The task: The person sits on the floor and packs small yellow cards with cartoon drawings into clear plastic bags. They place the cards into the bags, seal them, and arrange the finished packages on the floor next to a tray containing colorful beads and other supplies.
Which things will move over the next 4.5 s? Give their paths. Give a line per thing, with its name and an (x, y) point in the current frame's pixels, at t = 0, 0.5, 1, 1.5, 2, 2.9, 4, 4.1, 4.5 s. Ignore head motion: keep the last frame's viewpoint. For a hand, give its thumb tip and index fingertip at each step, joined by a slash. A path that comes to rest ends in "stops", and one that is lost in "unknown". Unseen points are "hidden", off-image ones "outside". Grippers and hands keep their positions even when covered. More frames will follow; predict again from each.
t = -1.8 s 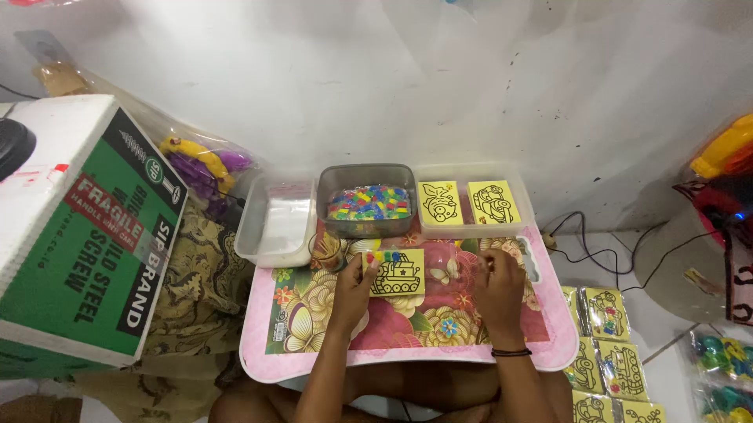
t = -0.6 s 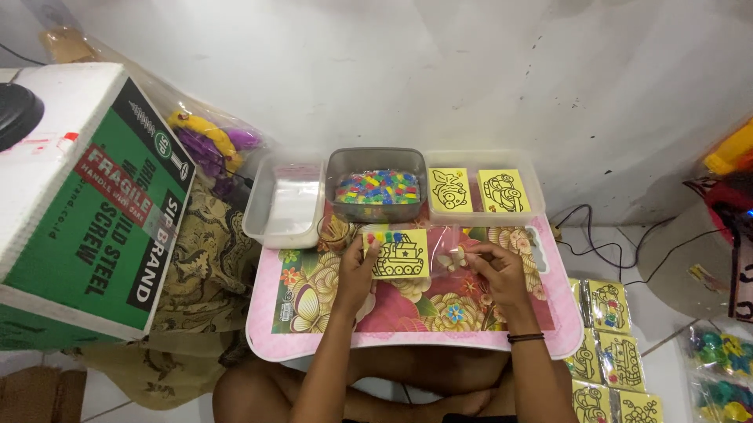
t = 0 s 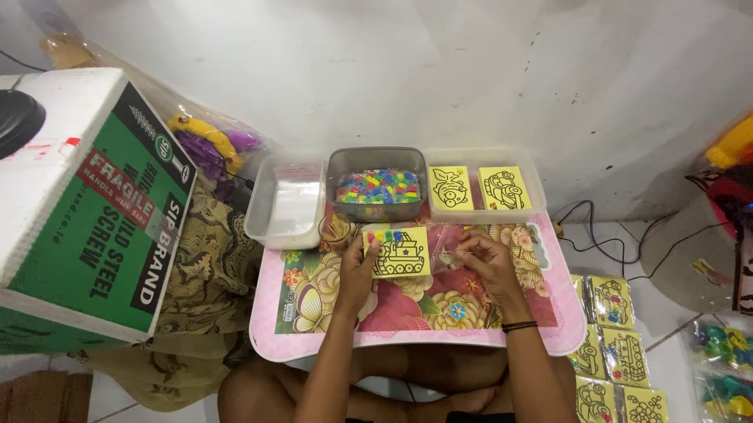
left hand: (375, 241)/(381, 238) (375, 242)/(381, 240) (372, 240)/(379, 238) (375, 240)/(382, 234) (399, 252)/(388, 235) stops
right hand: (457, 253)/(457, 251) (469, 263)/(463, 246) (457, 246)/(455, 241) (429, 254)/(428, 248) (420, 259)/(417, 250) (420, 264)/(420, 259) (425, 257)/(420, 250) (424, 260)/(422, 249) (417, 266)/(420, 255)

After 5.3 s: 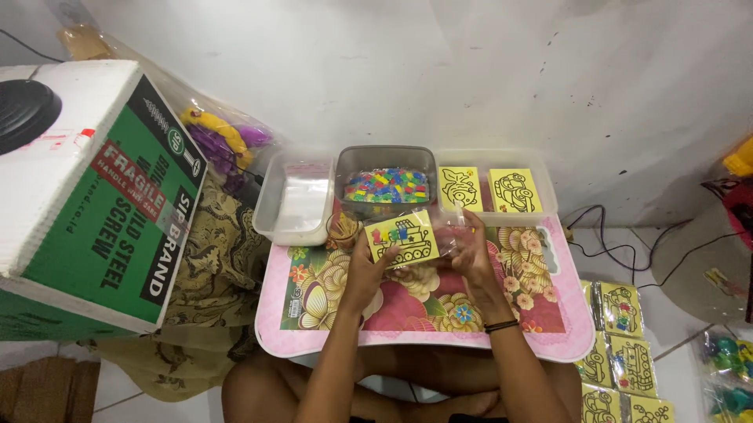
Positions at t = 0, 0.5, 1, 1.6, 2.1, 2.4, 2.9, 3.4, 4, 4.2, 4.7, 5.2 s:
yellow tank card with colorful beads in a clear bag: (402, 240) (431, 269) (425, 276) (423, 274) (427, 273) (428, 268) (442, 255) (588, 287) (713, 385) (691, 381) (622, 330) (581, 294)
left hand: (400, 245)/(389, 229) (397, 249)/(400, 236) (401, 257)/(392, 233) (403, 255)/(401, 242) (404, 254)/(403, 248) (406, 257)/(398, 239) (392, 249)/(396, 239) (398, 254)/(404, 249) (411, 259)/(415, 257) (413, 259)/(414, 257) (404, 260)/(410, 255) (400, 253)/(401, 252)
right hand: (453, 259)/(465, 211) (451, 247)/(475, 212) (443, 251)/(440, 228) (436, 252)/(437, 239) (442, 247)/(442, 238) (442, 246)/(452, 220) (457, 244)/(473, 222) (606, 277)/(620, 265) (737, 386)/outside (710, 384)/(727, 379) (648, 326)/(641, 322) (593, 301)/(601, 290)

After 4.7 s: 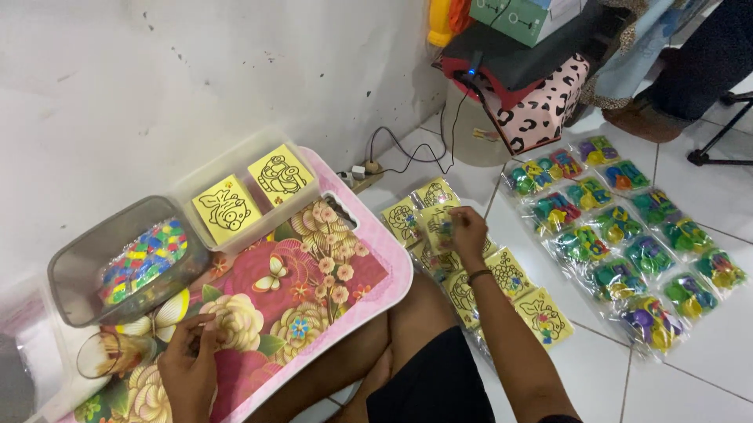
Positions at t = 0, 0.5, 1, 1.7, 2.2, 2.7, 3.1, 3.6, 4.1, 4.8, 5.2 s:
yellow tank card with colorful beads in a clear bag: (440, 229) (404, 218) (402, 219) (402, 218) (405, 220) (404, 220) (405, 229) stops
left hand: (209, 328)/(213, 318) (205, 321)/(208, 318) (203, 322)/(206, 318) (203, 322)/(207, 318) (201, 324)/(205, 319) (203, 323)/(205, 318) (206, 321)/(210, 314) (175, 341)/(189, 325) (187, 342)/(196, 329) (124, 360)/(165, 332) (19, 341)/(20, 339)
right hand: (455, 211)/(449, 212) (416, 216)/(416, 203) (382, 231)/(387, 210) (389, 234)/(390, 208) (411, 225)/(412, 201) (415, 220)/(413, 197) (382, 188)/(385, 156) (226, 295)/(241, 293) (221, 314)/(212, 296) (231, 302)/(221, 289) (233, 301)/(220, 289)

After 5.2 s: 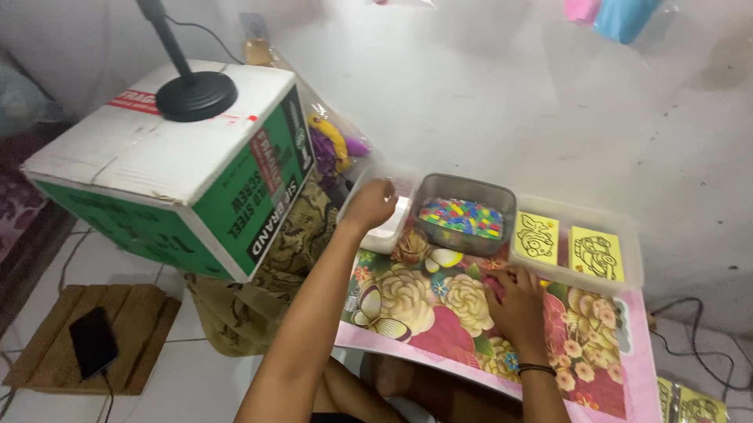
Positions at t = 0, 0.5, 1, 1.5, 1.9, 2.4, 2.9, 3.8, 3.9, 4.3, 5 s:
clear plastic bag: hidden (388, 207) (399, 160) (507, 281) (497, 300) (505, 286) (508, 281) (505, 292) stops
left hand: (395, 196)/(393, 194) (394, 219)/(381, 221) (391, 174)/(383, 166) (483, 287)/(479, 277) (486, 292)/(489, 278) (496, 286)/(491, 271) (486, 271)/(476, 277) (489, 284)/(485, 275) (484, 281)/(484, 272) (489, 282)/(484, 290) (489, 276)/(484, 284)
right hand: (487, 288)/(487, 274) (489, 286)/(490, 273) (493, 282)/(492, 278) (560, 293)/(522, 277) (525, 283)/(523, 281) (542, 281)/(540, 279) (552, 280)/(541, 283) (529, 289)/(520, 289) (534, 286)/(522, 288) (534, 287)/(524, 290) (542, 280)/(530, 292)

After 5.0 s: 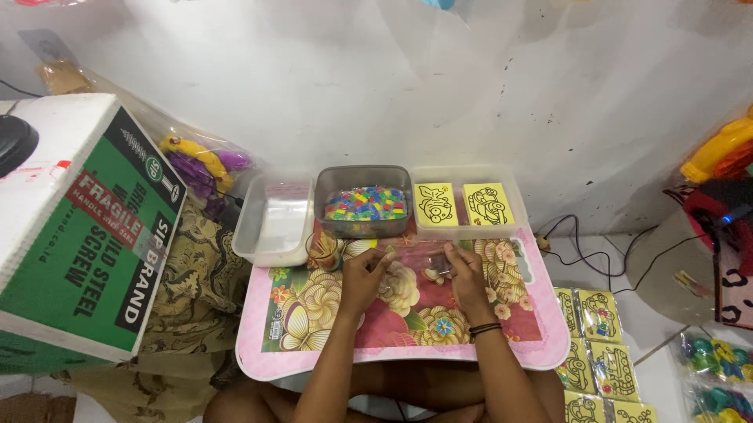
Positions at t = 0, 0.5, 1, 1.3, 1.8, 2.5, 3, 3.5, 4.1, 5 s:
clear plastic bag: (416, 261) (415, 258) (416, 256) (415, 252) (413, 254) (413, 258) (411, 253) (411, 252) (403, 252) (409, 256)
yellow fish card: (434, 204) (434, 204) (434, 204) (434, 204) (434, 204) (434, 204) (436, 201) (438, 196) (461, 222) (470, 233)
left hand: (398, 255)/(395, 263) (393, 253)/(392, 264) (395, 254)/(393, 266) (392, 252)/(393, 264) (382, 250)/(388, 262) (378, 248)/(385, 260) (377, 242)/(385, 254) (376, 243)/(384, 255) (368, 244)/(377, 255) (379, 247)/(385, 259)
right hand: (444, 242)/(437, 257) (451, 245)/(434, 245) (447, 244)/(444, 262) (459, 244)/(444, 248) (470, 245)/(450, 237) (467, 239)/(470, 232) (443, 219)/(462, 208) (450, 215)/(461, 209) (468, 239)/(478, 226) (479, 241)/(510, 229)

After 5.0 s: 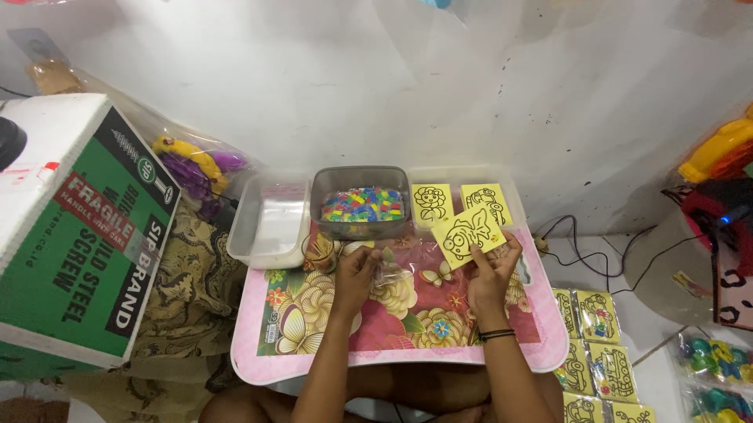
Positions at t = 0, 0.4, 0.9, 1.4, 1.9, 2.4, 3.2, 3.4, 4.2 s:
yellow fish card: (468, 235) (465, 236) (460, 237) (452, 242) (432, 250) (419, 256) (413, 263) (410, 265) (402, 267)
left hand: (377, 250)/(382, 261) (380, 252)/(385, 263) (378, 252)/(384, 259) (379, 251)/(386, 258) (380, 253)/(388, 259) (385, 252)/(391, 258) (395, 263)/(388, 256) stops
right hand: (477, 243)/(508, 231) (483, 246)/(501, 241) (486, 247)/(497, 245) (479, 248)/(490, 244) (452, 250)/(456, 241) (446, 253)/(453, 243) (449, 256)/(445, 261) (449, 258)/(444, 265) (444, 260)/(437, 268)

